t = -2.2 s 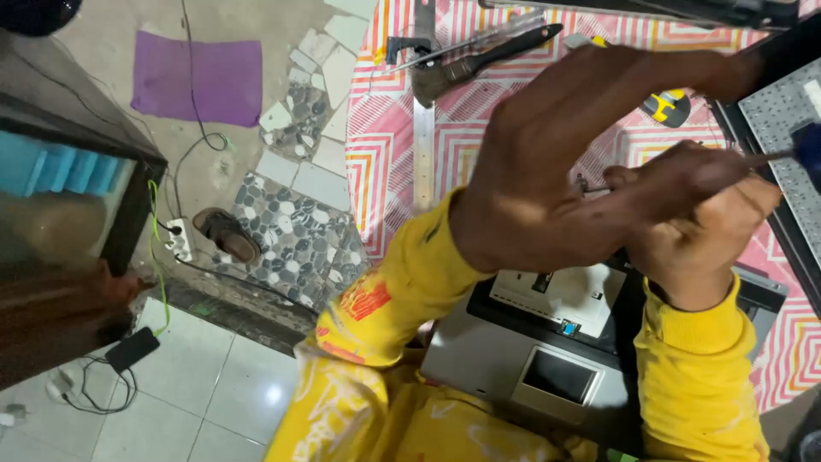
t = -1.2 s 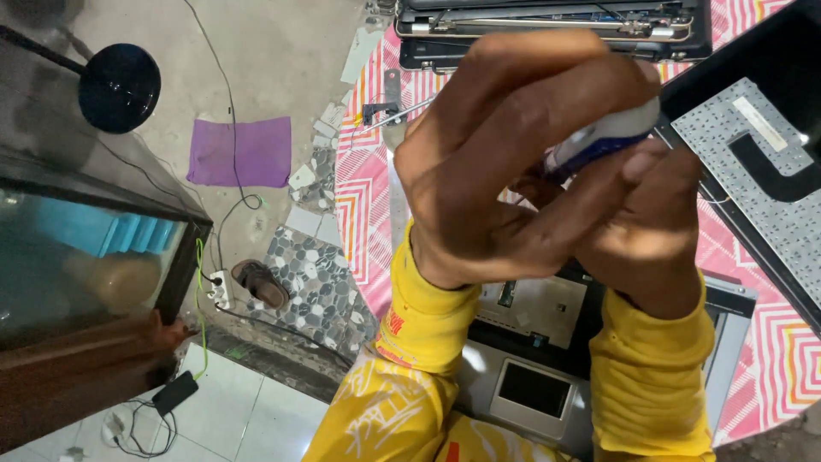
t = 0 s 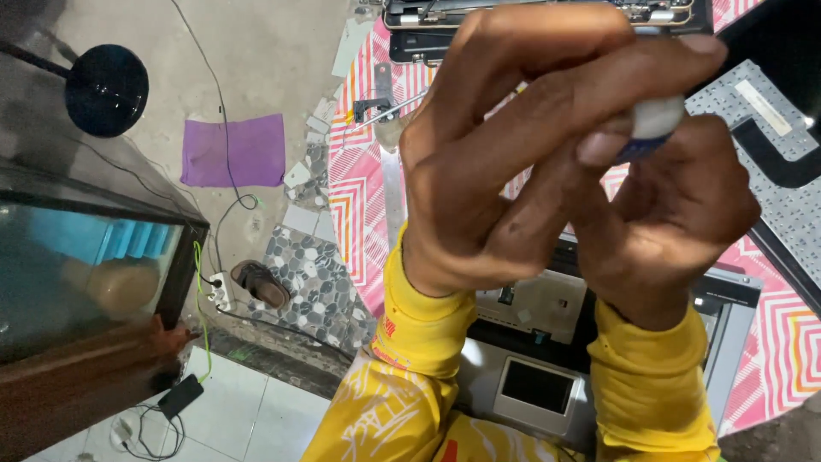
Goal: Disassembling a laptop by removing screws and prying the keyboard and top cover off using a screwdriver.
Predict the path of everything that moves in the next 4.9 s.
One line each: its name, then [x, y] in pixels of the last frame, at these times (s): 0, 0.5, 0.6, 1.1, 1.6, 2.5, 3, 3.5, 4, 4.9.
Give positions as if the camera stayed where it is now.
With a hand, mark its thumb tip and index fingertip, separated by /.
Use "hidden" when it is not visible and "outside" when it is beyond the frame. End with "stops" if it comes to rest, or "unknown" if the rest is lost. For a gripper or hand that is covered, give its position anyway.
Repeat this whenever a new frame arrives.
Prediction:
long screwdriver with blue and white handle: [639, 131] [584, 147] [562, 141] [587, 141] [611, 138] [619, 111] [583, 130] [597, 138] [603, 160] outside
left hand: [637, 123]/[612, 138] [633, 182]/[666, 97] [604, 134]/[640, 68] [598, 161]/[635, 66] [576, 117]/[643, 80] [612, 134]/[626, 67] [597, 143]/[627, 68] [606, 155]/[664, 96] [596, 176]/[674, 129] [721, 246]/[791, 150]
right hand: [577, 152]/[625, 155] [577, 196]/[601, 153] [563, 173]/[588, 176] [539, 221]/[553, 167] [574, 178]/[566, 133] [577, 168]/[574, 136] [573, 168]/[565, 168] [551, 179]/[557, 152] [557, 183]/[584, 150] outside

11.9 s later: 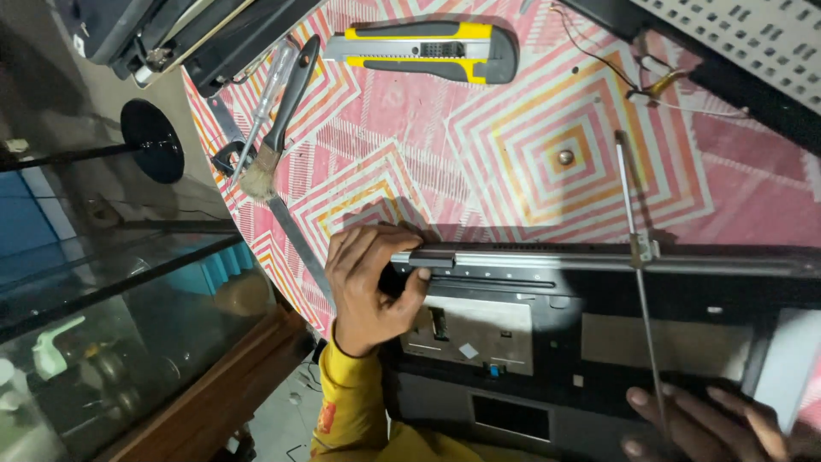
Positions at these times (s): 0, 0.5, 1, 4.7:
long screwdriver with blue and white handle: [654, 366] outside [684, 452] hidden
silver and black laptop base: [571, 359] [571, 382] outside outside
left hand: [422, 264]/[418, 248] [417, 282]/[412, 260] outside outside
right hand: [649, 440]/[630, 407] outside outside unknown

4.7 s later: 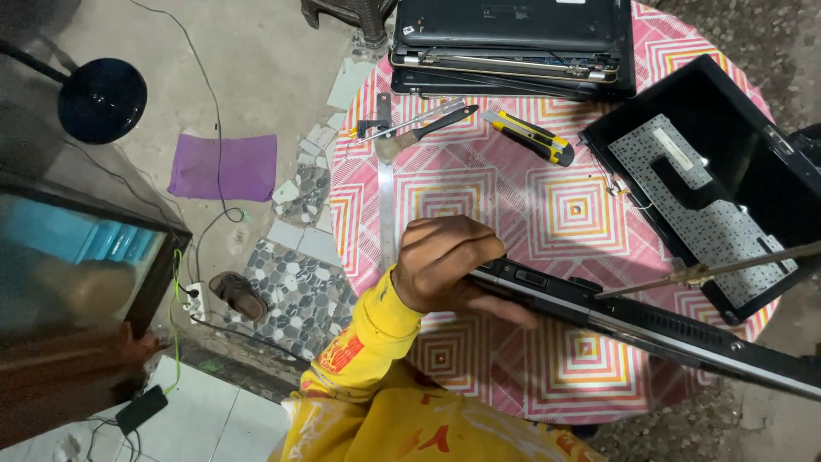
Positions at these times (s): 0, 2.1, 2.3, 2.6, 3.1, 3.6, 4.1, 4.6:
long screwdriver with blue and white handle: hidden hidden hidden hidden outside [810, 243] [816, 253] [804, 255]

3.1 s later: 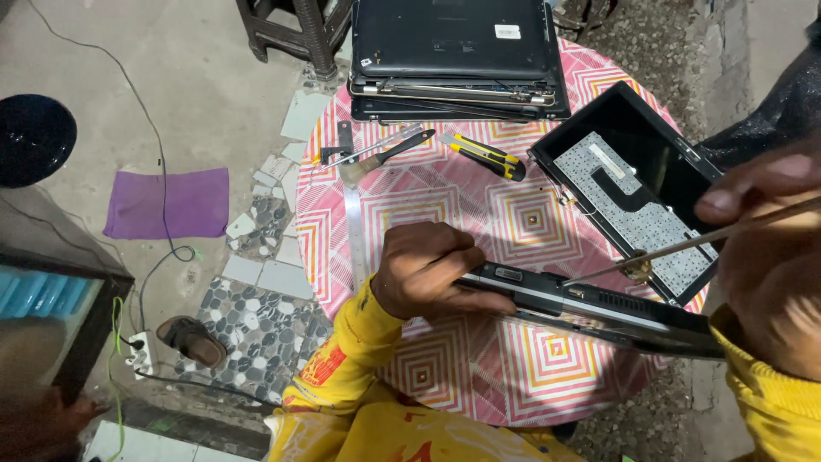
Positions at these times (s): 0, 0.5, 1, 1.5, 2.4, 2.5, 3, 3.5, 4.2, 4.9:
long screwdriver with blue and white handle: [757, 222] [733, 220] [738, 228] [730, 232] [728, 237] [729, 236] [719, 234] [726, 246] [651, 209] [669, 171]
silver and black laptop base: [616, 312] [615, 315] [607, 311] [607, 310] [606, 306] [607, 306] [607, 306] [606, 302] [579, 307] [583, 307]
left hand: [510, 309]/[479, 261] [511, 312]/[479, 261] [510, 311]/[478, 260] [512, 312]/[480, 259] [512, 310]/[480, 258] [512, 309]/[480, 258] [514, 309]/[479, 260] [515, 307]/[479, 256] [508, 296]/[478, 257] [514, 287]/[493, 249]
right hand: outside/[770, 183] [789, 203]/[732, 193] [803, 255]/[737, 205] [799, 222]/[750, 199] [778, 225]/[744, 194] [772, 205]/[735, 193] [800, 249]/[726, 219] [794, 238]/[749, 187] [692, 186]/[649, 176] [629, 172]/[604, 195]

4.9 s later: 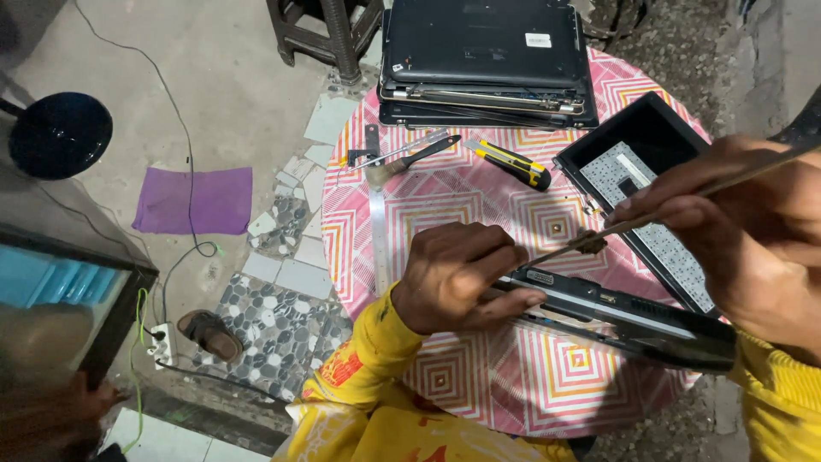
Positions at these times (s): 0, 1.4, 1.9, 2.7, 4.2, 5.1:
long screwdriver with blue and white handle: [712, 187] hidden outside [686, 116] [669, 132] [641, 137]
silver and black laptop base: [616, 321] [646, 340] [633, 331] [608, 322] [593, 308] [590, 340]
left hand: [545, 297]/[523, 259] [536, 269]/[518, 271] [550, 266]/[523, 272] [538, 260]/[525, 260] [524, 292]/[513, 246] [536, 211]/[544, 211]

